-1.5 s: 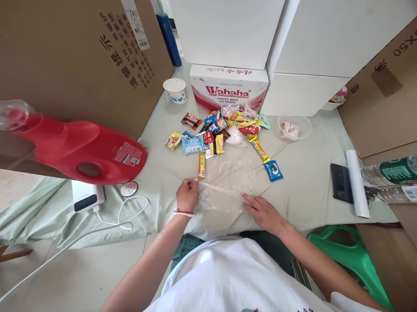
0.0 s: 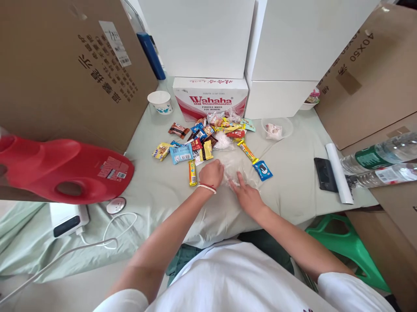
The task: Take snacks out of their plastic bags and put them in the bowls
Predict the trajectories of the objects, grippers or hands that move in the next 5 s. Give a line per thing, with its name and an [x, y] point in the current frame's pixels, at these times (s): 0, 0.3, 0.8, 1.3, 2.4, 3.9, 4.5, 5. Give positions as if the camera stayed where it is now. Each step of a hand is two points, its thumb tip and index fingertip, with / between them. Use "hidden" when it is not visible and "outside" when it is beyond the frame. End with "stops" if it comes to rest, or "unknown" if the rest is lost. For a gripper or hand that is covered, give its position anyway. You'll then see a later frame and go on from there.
clear plastic wrap: [233, 172] [220, 180] [231, 183] [236, 180] [242, 187] [232, 203] stops
dark brown snack packets: hidden hidden hidden hidden hidden [202, 127] [195, 124] [196, 138]
left hand: [225, 166]/[221, 165] [198, 173]/[199, 178] [212, 181]/[210, 183] [218, 194]/[216, 178] [218, 190]/[223, 183] [225, 199]/[219, 181] stops
right hand: [241, 192]/[228, 180] [249, 196]/[235, 181] [255, 195]/[249, 179] [263, 204]/[255, 194] [215, 215]/[210, 199] [207, 132]/[206, 123] [195, 133]/[199, 127] [203, 145]/[202, 136]

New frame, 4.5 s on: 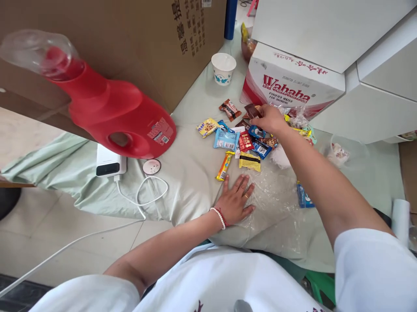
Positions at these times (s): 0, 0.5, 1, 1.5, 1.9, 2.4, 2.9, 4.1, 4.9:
clear plastic wrap: [274, 208] [274, 208] [274, 208] [274, 208] [274, 208] [274, 208] [274, 208] [274, 208] [263, 212]
dark brown snack packets: [254, 112] [245, 126] [294, 109] [268, 208] [258, 204] [258, 204] [261, 207] [257, 203] [264, 212]
left hand: [255, 207]/[256, 185] [255, 206]/[255, 186] [254, 207]/[255, 185] [247, 217]/[246, 192] [246, 217]/[245, 192] [246, 217]/[244, 191] [241, 210]/[243, 190] [240, 205]/[243, 187] [229, 203]/[239, 193]
right hand: [251, 123]/[256, 115] [250, 138]/[253, 126] [285, 121]/[291, 106] [273, 218]/[271, 201] [264, 213]/[262, 200] [258, 211]/[257, 198] [258, 218]/[260, 197] [262, 215]/[262, 204] [276, 240]/[268, 234]

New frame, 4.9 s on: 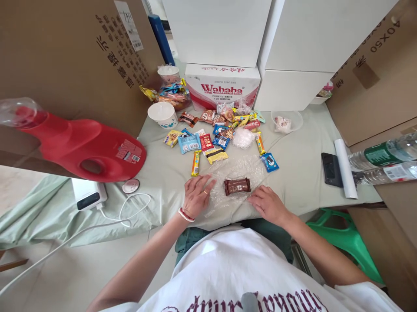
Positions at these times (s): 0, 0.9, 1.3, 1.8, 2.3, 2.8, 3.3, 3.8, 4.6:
clear plastic wrap: [235, 184] [235, 177] [229, 179] [238, 180] [243, 179] [226, 174] [235, 172] [300, 114] [280, 120]
dark brown snack packets: [237, 186] [237, 186] [232, 181] [234, 180] [236, 178] [226, 174] [234, 172] [300, 114] [280, 120]
left hand: [207, 190]/[215, 180] [216, 191]/[223, 185] [223, 189]/[227, 191] [221, 184]/[219, 184] [232, 194]/[239, 181] [228, 193]/[235, 188] [201, 199]/[208, 197] [202, 199]/[209, 196] [199, 200]/[203, 198]
right hand: [252, 202]/[247, 201] [234, 164]/[234, 152] [237, 186]/[227, 184] [236, 193]/[225, 188] [257, 182]/[258, 174] [230, 175]/[229, 177] [227, 182]/[226, 178] [313, 110]/[308, 109] unknown

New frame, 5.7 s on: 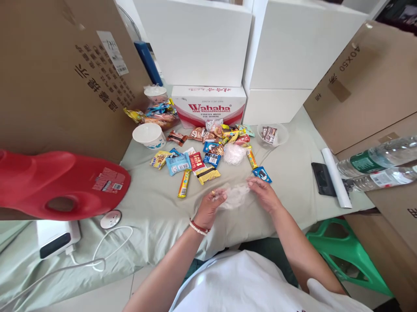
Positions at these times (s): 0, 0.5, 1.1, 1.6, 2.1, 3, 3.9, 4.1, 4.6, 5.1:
clear plastic wrap: [235, 195] [241, 196] [233, 204] [232, 204] [233, 210] [230, 211] [231, 213] [235, 212] [227, 212] [227, 212]
blue cookie packet: [262, 175] [262, 175] [262, 175] [262, 175] [262, 175] [262, 175] [262, 175] [262, 175] [265, 176] [208, 151]
left hand: [228, 196]/[223, 192] [211, 186]/[211, 189] [217, 185]/[218, 188] [216, 198]/[211, 193] [222, 199]/[224, 200] [211, 198]/[197, 194] [209, 203]/[211, 193] [215, 210]/[215, 194] stops
right hand: [248, 182]/[248, 183] [255, 174]/[255, 179] [248, 202]/[243, 193] [250, 192]/[252, 194] [241, 189]/[244, 197] [249, 185]/[253, 194] [249, 186]/[253, 196] [259, 184]/[259, 190] [263, 180]/[269, 175] [210, 158]/[210, 154]

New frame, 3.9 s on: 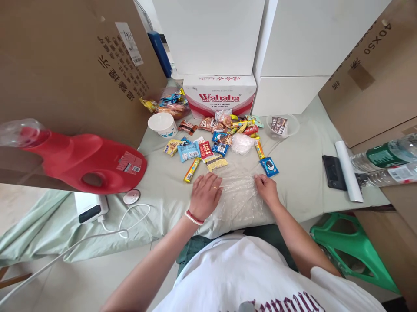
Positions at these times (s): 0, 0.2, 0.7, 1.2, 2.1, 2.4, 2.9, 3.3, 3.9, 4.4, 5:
clear plastic wrap: [237, 198] [241, 198] [233, 197] [233, 197] [233, 197] [233, 197] [233, 197] [233, 197] [233, 197] [233, 197] [227, 186]
blue cookie packet: [269, 166] [269, 166] [272, 166] [216, 140] [237, 189] [239, 185] [230, 188] [227, 190] [228, 190] [235, 187] [235, 187]
left hand: [217, 189]/[218, 180] [222, 196]/[222, 182] [221, 194]/[220, 180] [222, 195]/[220, 180] [218, 196]/[216, 180] [218, 196]/[216, 181] [218, 196]/[216, 181] [218, 195]/[216, 181] [218, 195]/[217, 181] [202, 204]/[216, 190] [198, 189]/[199, 192]
right hand: [256, 175]/[259, 185] [266, 174]/[265, 181] [270, 170]/[276, 167] [218, 147]/[219, 144] [245, 194]/[240, 184] [245, 191]/[241, 183] [234, 196]/[230, 183] [234, 194]/[226, 183] [231, 194]/[227, 186] [245, 222]/[240, 201] [249, 180]/[245, 181]

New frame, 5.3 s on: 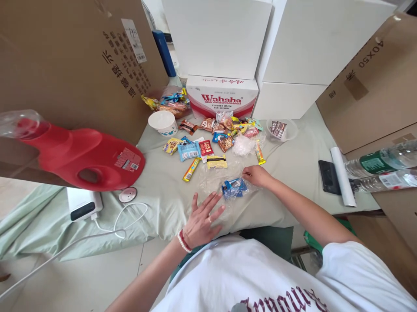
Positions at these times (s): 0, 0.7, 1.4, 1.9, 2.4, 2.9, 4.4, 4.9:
clear plastic wrap: [227, 184] [227, 184] [230, 186] [221, 185] [224, 188] [237, 189] hidden hidden
left hand: [216, 220]/[222, 206] [216, 215]/[223, 211] [227, 199]/[234, 192] [227, 199]/[233, 195] [216, 188]/[212, 186] [234, 201]/[239, 192] [206, 213]/[216, 207] [206, 211]/[213, 206]
right hand: [244, 176]/[243, 179] [240, 178]/[239, 173] [229, 176]/[230, 171] [232, 192]/[223, 187] [227, 197]/[222, 195] [249, 191]/[246, 185] unknown

